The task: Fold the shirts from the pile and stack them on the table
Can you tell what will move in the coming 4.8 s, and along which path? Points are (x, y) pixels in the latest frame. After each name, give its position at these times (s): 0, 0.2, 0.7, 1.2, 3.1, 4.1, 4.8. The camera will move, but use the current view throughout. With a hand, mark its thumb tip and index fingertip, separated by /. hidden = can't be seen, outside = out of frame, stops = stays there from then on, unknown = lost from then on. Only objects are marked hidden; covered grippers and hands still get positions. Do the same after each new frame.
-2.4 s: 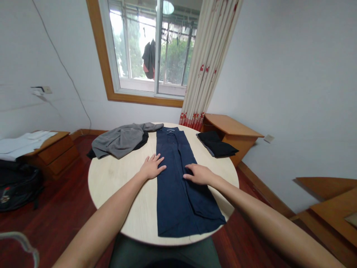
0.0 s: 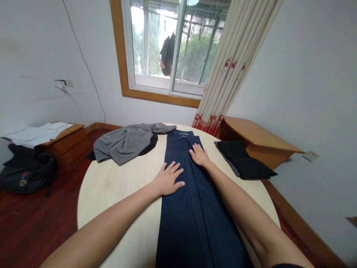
navy blue shirt: (190, 190) (193, 187) (191, 182) (190, 183) (188, 166) (186, 172) (187, 174)
left hand: (186, 184)/(185, 171) (186, 187)/(185, 173) (187, 187)/(186, 173) (186, 187)/(185, 173) (170, 159)/(167, 163) (166, 197)/(149, 195) (161, 199)/(151, 201)
right hand: (190, 150)/(193, 146) (188, 146)/(190, 143) (190, 137)/(190, 137) (193, 147)/(192, 144) (205, 161)/(207, 169) (212, 204)/(227, 208) (217, 208)/(230, 217)

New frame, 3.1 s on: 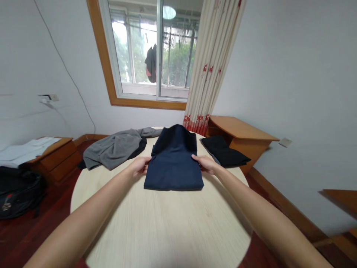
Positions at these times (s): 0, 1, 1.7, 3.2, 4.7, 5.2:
navy blue shirt: (174, 162) (172, 167) (172, 168) (177, 194) stops
left hand: (156, 157)/(154, 161) (154, 190)/(139, 191) (150, 193)/(141, 196) (166, 157)/(164, 151) (142, 200)/(152, 190) (145, 208)/(158, 207)
right hand: (187, 155)/(191, 162) (195, 191)/(208, 192) (198, 193)/(211, 199) (187, 160)/(188, 154) (211, 204)/(201, 192) (209, 214)/(203, 214)

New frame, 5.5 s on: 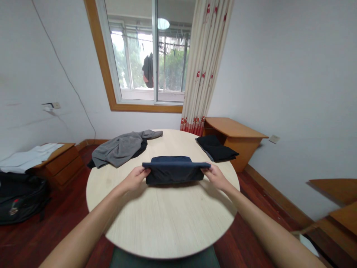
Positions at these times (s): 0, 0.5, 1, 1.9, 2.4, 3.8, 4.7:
navy blue shirt: (175, 171) (171, 166) (173, 167) (174, 173) (173, 174) (171, 193) (166, 182)
left hand: (154, 169)/(155, 173) (156, 165)/(153, 154) (153, 176)/(148, 177) (157, 172)/(145, 179) (159, 165)/(153, 163) (155, 166)/(149, 167) (157, 152)/(154, 154)
right hand: (198, 166)/(198, 170) (188, 167)/(190, 163) (193, 171)/(199, 175) (191, 167)/(200, 175) (188, 164)/(189, 161) (179, 188)/(189, 190) (170, 163)/(171, 165)

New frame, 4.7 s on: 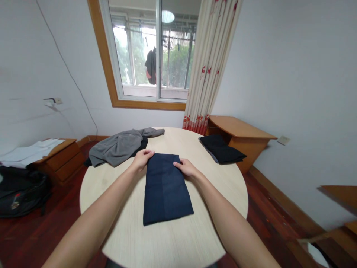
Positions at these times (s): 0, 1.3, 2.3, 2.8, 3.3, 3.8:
navy blue shirt: (166, 188) (157, 194) (221, 134) (222, 140) (224, 146) (224, 146)
left hand: (157, 153)/(153, 155) (159, 160)/(161, 157) (217, 153)/(214, 151) (216, 172)/(212, 170) (151, 150)/(151, 153) (129, 149)/(130, 147)
right hand: (171, 164)/(171, 166) (174, 160)/(173, 157) (222, 114)/(224, 114) unknown

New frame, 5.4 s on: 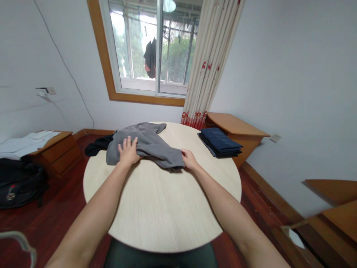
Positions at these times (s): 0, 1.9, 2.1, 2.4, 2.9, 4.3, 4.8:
gray shirt: (146, 144) hidden (185, 143) (180, 146) stops
black shirt: (100, 144) (121, 143) (121, 142) (121, 142) (121, 142) (132, 135) (128, 134)
left hand: (142, 155)/(136, 139) (145, 152)/(139, 147) (144, 151)/(140, 147) (143, 151)/(140, 147) (146, 154)/(143, 148) (152, 135)/(153, 128) (134, 136)/(124, 134)

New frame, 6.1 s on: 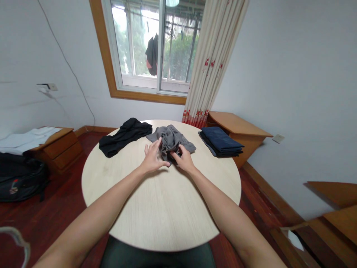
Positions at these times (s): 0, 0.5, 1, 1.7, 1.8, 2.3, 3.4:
gray shirt: (171, 142) (169, 144) (169, 144) (168, 151) (168, 151) (167, 150) (171, 160)
left hand: (171, 163)/(162, 138) (159, 152)/(154, 140) (139, 137)/(139, 139) (148, 158)/(146, 143) (147, 166)/(149, 147) (150, 158)/(150, 155) (154, 178)/(162, 163)
right hand: (172, 152)/(172, 147) (176, 151)/(175, 147) (197, 140)/(196, 138) (190, 147)/(192, 143) (188, 151)/(189, 145) (182, 160)/(182, 148) (209, 142)/(210, 141)

